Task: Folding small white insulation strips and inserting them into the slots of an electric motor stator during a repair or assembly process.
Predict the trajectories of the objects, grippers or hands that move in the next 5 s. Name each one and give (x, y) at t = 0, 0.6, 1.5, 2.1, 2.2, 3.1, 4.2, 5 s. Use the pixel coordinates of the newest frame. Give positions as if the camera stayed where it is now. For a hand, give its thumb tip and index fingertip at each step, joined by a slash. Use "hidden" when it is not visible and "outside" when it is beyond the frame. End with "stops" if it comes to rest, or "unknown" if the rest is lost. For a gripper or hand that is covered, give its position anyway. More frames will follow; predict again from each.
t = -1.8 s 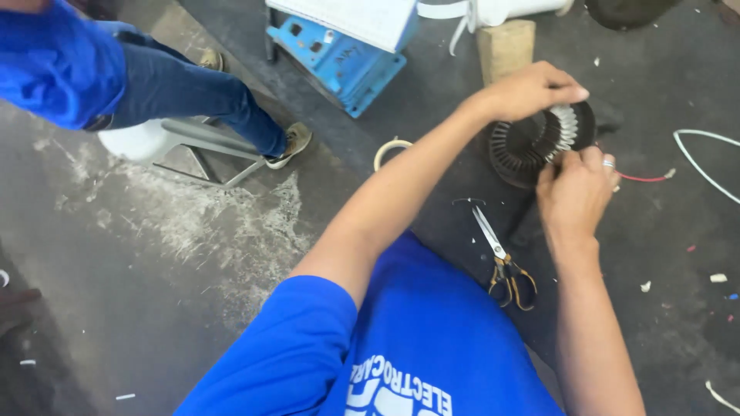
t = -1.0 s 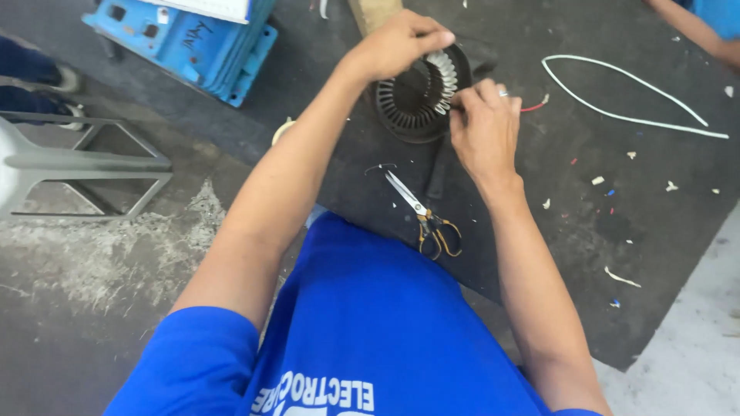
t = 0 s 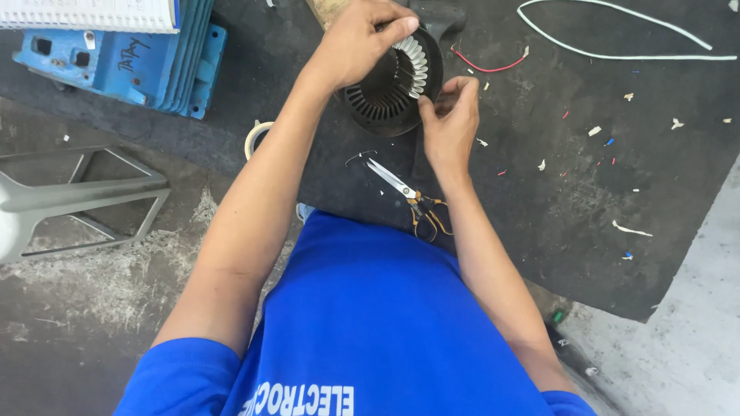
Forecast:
cylindrical metal motor stator: (388, 79) (394, 82) (396, 116) (379, 119) (382, 112) (406, 140) (460, 155) (461, 154)
left hand: (414, 22)/(416, 26) (417, 28)/(422, 26) (347, 57)/(351, 45) (397, 99)/(402, 102) (397, 103)/(401, 105) (390, 92)/(386, 93) (429, 119)/(427, 117) (418, 122)/(418, 130)
right hand: (424, 99)/(446, 92) (426, 98)/(438, 105) (434, 153)/(437, 142) (427, 132)/(428, 130) (428, 125)/(429, 124) (460, 159)/(453, 155) (515, 149)/(501, 155) (520, 145)/(516, 171)

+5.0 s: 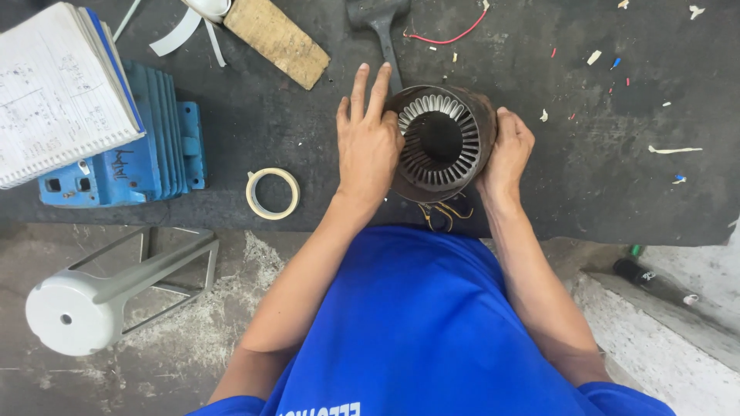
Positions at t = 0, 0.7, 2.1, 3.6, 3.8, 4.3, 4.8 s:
cylindrical metal motor stator: (441, 142) (446, 136) (411, 114) (402, 124) (407, 119) (410, 117) (416, 117)
left hand: (386, 126)/(388, 134) (393, 134)/(397, 127) (405, 178)/(362, 153) (380, 158)/(362, 139) (383, 156)/(362, 139) (383, 154)/(364, 138) (378, 152)/(364, 136)
right hand: (502, 110)/(506, 140) (501, 108)/(491, 122) (381, 49)/(407, 57) (382, 54)/(410, 55) (387, 52)/(413, 53) (384, 50)/(399, 64) (384, 50)/(397, 63)

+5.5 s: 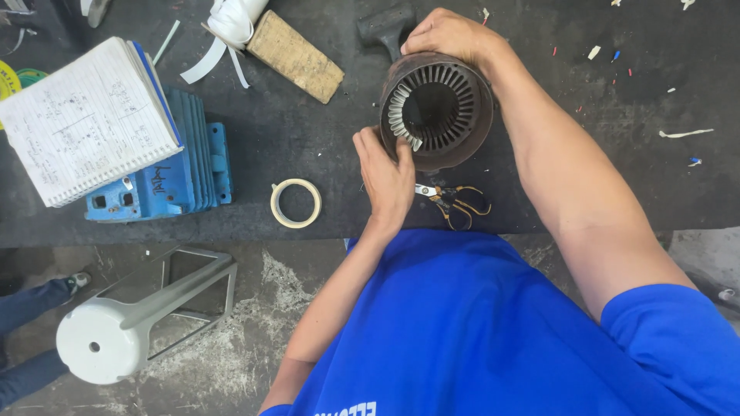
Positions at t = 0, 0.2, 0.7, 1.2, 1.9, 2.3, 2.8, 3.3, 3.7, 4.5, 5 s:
cylindrical metal motor stator: (436, 111) (435, 111) (435, 108) (441, 110) (433, 112) (427, 111) (438, 111) (437, 111) (434, 111) (419, 118) (417, 118)
left hand: (399, 139)/(387, 137) (396, 140)/(385, 135) (397, 139)/(387, 134) (402, 134)/(389, 132) (388, 135)/(379, 139) (385, 133)/(380, 137) (391, 132)/(384, 137) (393, 128)/(383, 131) (388, 123)/(380, 135) (417, 206)/(412, 155) (421, 209)/(416, 156)
right hand: (404, 52)/(420, 64) (403, 51)/(419, 65) (403, 52)/(426, 60) (410, 51)/(435, 57) (402, 51)/(418, 63) (400, 53)/(411, 62) (404, 52)/(418, 62) (405, 51)/(419, 63) (405, 52)/(428, 59) stops

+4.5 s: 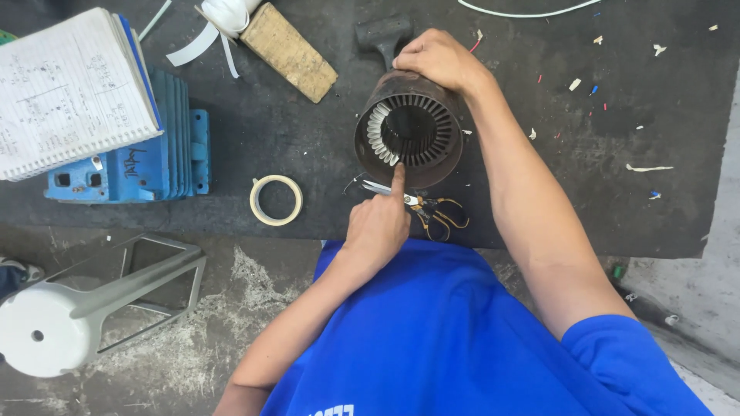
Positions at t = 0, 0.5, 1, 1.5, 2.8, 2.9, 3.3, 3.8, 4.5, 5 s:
left hand: (399, 213)/(398, 164) (403, 217)/(403, 165) (405, 217)/(408, 165) (393, 205)/(414, 165) (409, 203)/(421, 164) (399, 209)/(422, 163) (431, 208)/(426, 159) (438, 205)/(427, 158) (444, 204)/(438, 154) (446, 201)/(439, 149)
right hand: (400, 66)/(425, 71) (398, 65)/(424, 68) (401, 66)/(426, 67) (396, 65)/(421, 68) (393, 68)/(415, 67) (392, 68)/(413, 71) (394, 68)/(416, 63) (390, 67)/(402, 76) (395, 70)/(421, 68) (390, 69)/(410, 76)

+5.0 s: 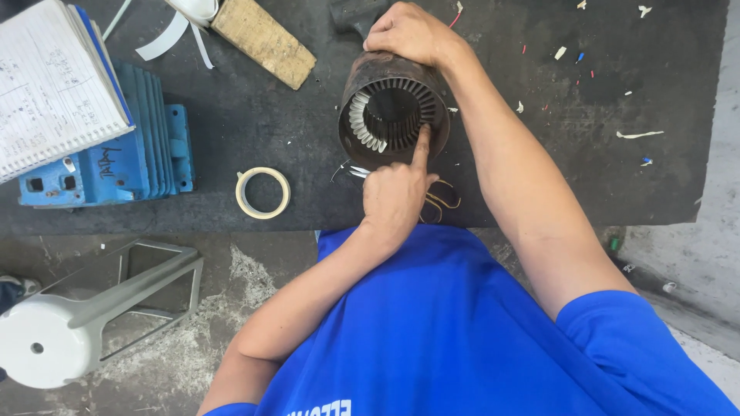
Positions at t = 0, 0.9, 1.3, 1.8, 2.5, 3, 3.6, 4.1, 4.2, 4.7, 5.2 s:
left hand: (437, 181)/(426, 128) (432, 178)/(425, 127) (432, 183)/(427, 124) (434, 180)/(428, 121) (434, 177)/(431, 120) (438, 173)/(426, 114) (445, 170)/(432, 109) (448, 165)/(430, 101) (449, 165)/(430, 101) (452, 161)/(426, 98) (454, 157)/(423, 92)
right hand: (369, 48)/(391, 54) (369, 48)/(386, 56) (367, 45)/(374, 57) (366, 47)/(377, 60) (368, 46)/(386, 55) (367, 47)/(383, 60) (370, 47)/(384, 59) (372, 45)/(389, 55) (373, 45)/(395, 50) (372, 46)/(392, 55) (372, 47)/(395, 48)

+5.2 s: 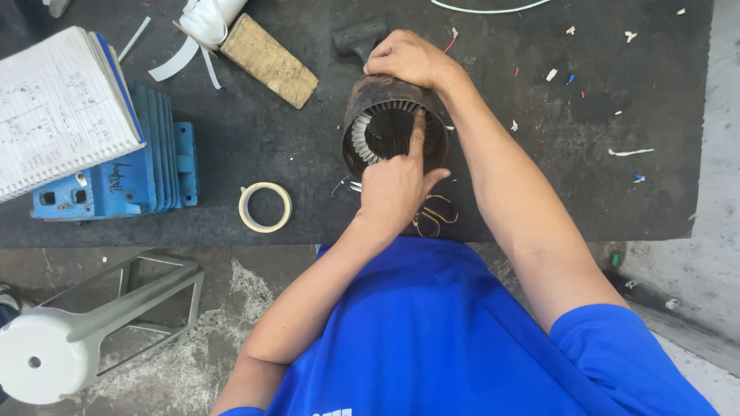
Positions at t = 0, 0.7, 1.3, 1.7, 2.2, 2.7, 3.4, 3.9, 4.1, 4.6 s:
left hand: (448, 174)/(418, 113) (445, 166)/(412, 108) (442, 161)/(408, 104) (434, 159)/(401, 103) (428, 156)/(398, 104) (430, 158)/(395, 102) (425, 157)/(385, 102) (426, 158)/(380, 103) (424, 156)/(376, 103) (423, 156)/(370, 104)

